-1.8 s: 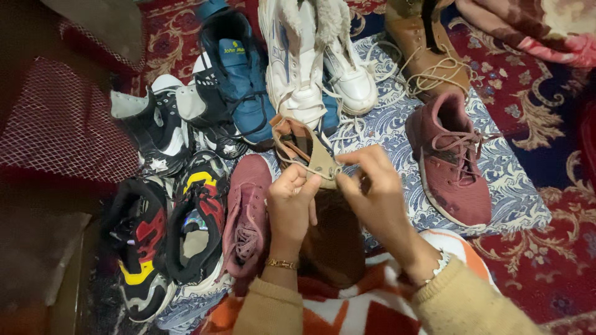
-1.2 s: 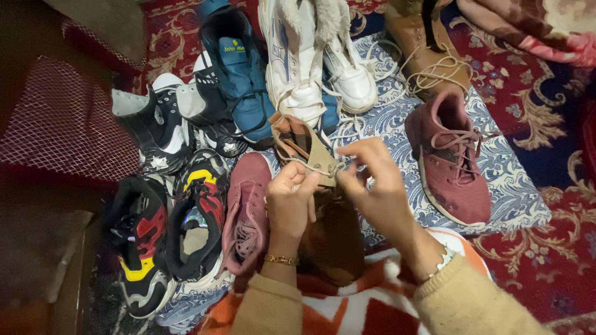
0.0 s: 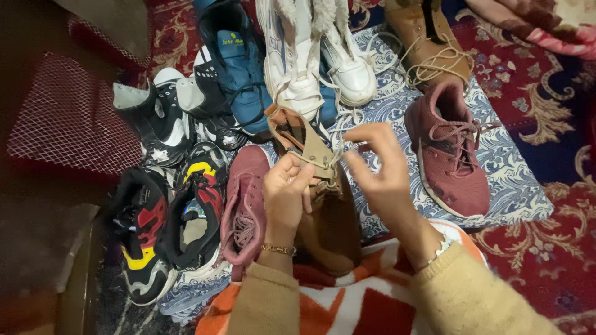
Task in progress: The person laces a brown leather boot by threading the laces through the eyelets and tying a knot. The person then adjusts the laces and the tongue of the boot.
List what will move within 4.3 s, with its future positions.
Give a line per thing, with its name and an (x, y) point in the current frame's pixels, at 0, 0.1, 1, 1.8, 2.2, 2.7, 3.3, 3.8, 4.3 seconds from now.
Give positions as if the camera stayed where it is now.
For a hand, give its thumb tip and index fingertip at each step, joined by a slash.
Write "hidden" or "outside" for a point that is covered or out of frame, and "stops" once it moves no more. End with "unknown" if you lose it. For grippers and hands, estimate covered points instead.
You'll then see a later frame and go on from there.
beige boot lace: (331, 162) (325, 165) (323, 167) (333, 161) (350, 158) (329, 164) (352, 154) (335, 182) (330, 181)
right hand: (350, 156)/(351, 141) (334, 165)/(335, 147) (332, 170)/(337, 163) (349, 155)/(350, 155) (391, 135)/(387, 139) (339, 158)/(340, 154) (390, 134)/(384, 141) (402, 123)/(395, 144) (367, 142)/(364, 152)

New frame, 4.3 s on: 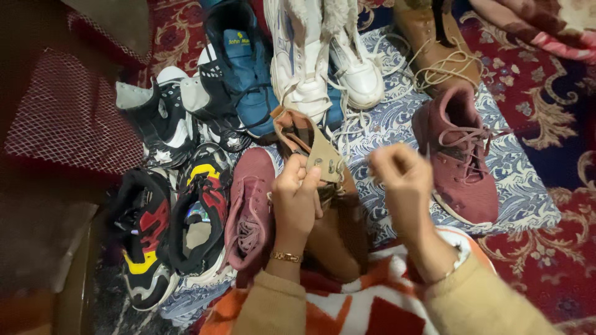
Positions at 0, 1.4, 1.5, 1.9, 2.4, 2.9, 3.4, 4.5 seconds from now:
brown leather boot: (327, 195) (330, 194) (332, 192) (333, 195) (332, 195) (331, 194) (329, 193) (315, 196)
beige boot lace: (335, 186) (355, 177) (359, 175) (341, 180) (347, 184) (338, 186) (337, 191) (300, 187)
left hand: (316, 166)/(318, 173) (314, 164)/(316, 171) (314, 166)/(316, 172) (314, 165)/(317, 171) (314, 165)/(316, 169) (313, 163)/(316, 167) (283, 168)/(297, 143) (292, 159)/(290, 160)
right hand: (374, 148)/(371, 157) (395, 157)/(395, 174) (393, 158)/(400, 174) (350, 173)/(355, 168) (376, 169)/(382, 166) (352, 173)/(356, 159) (360, 156)/(361, 141) (309, 177)/(306, 163)

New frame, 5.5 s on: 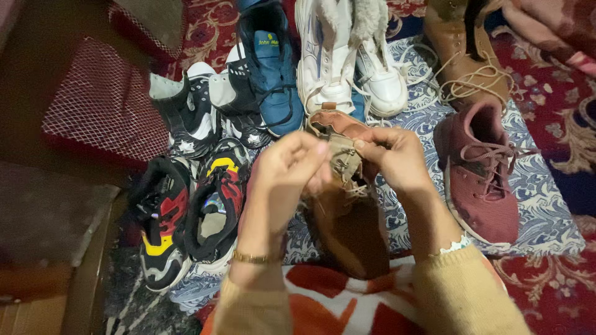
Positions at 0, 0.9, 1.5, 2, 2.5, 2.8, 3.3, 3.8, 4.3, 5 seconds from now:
beige boot lace: (345, 177) (363, 152) (364, 150) (354, 158) (353, 165) (362, 166) (346, 170) (358, 166) (352, 170) (343, 166)
left hand: (321, 149)/(327, 158) (364, 156)/(354, 156) (363, 165)/(349, 165) (347, 170)/(342, 169) (343, 173)/(335, 177) (353, 157)/(339, 162) (320, 170)/(317, 176) (349, 167)/(341, 168) (335, 169)/(324, 167) (322, 182)/(316, 183)

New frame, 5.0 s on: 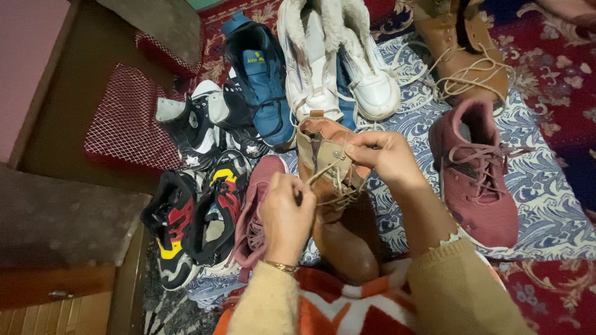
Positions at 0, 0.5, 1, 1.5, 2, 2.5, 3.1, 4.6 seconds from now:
beige boot lace: (328, 173) (312, 175) (309, 194) (351, 151) (343, 169) (345, 176) stops
left hand: (306, 190)/(300, 191) (275, 175)/(273, 180) (274, 189)/(273, 196) (365, 46)/(353, 31) (338, 173)/(328, 171) (335, 178)/(329, 179) (339, 175)/(334, 175) (342, 180)/(338, 176)

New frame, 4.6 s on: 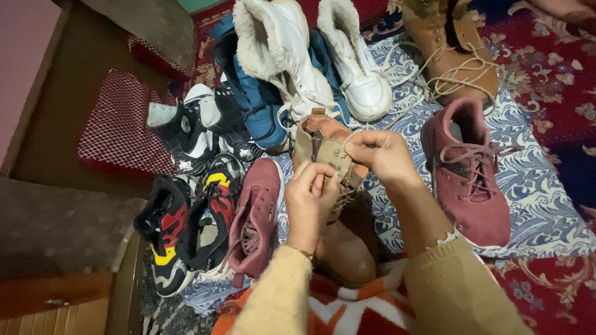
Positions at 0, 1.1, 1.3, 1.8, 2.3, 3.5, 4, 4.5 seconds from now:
beige boot lace: (339, 181) (322, 190) (326, 186) (315, 198) (301, 202) (335, 137) (336, 166) (330, 179)
left hand: (336, 180)/(332, 176) (303, 223)/(306, 218) (312, 212)/(321, 203) (290, 240)/(299, 238) (252, 242)/(261, 253) (345, 47)/(340, 34) (334, 184)/(322, 185) (319, 197)/(318, 198)

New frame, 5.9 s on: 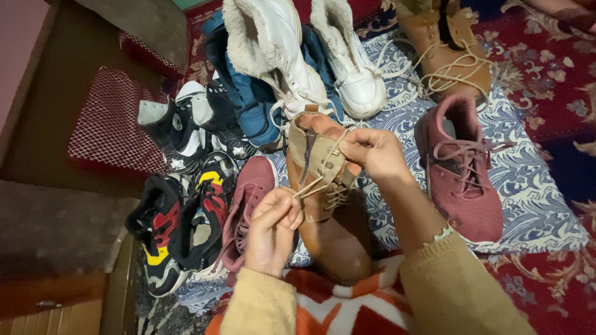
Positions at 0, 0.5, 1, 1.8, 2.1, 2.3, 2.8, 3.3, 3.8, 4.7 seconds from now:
beige boot lace: (317, 186) (318, 192) (331, 178) (322, 180) (322, 180) (320, 178) (318, 208) (292, 188) (313, 191) (317, 180)
left hand: (288, 198)/(293, 203) (286, 194)/(281, 192) (324, 180)/(318, 181) (328, 196)/(309, 192) (331, 178)/(317, 178) (323, 182)/(316, 185) (299, 213)/(292, 219) (264, 201)/(266, 199) (292, 192)/(288, 192) (333, 203)/(328, 200)
right hand: (343, 146)/(340, 149) (343, 144)/(340, 149) (343, 144)/(341, 149) (343, 145)/(341, 149) (343, 145)/(340, 149) (343, 146)/(340, 149) (337, 150)/(336, 154) (372, 150)/(373, 142) (361, 198)/(361, 187) (389, 162)/(384, 181)

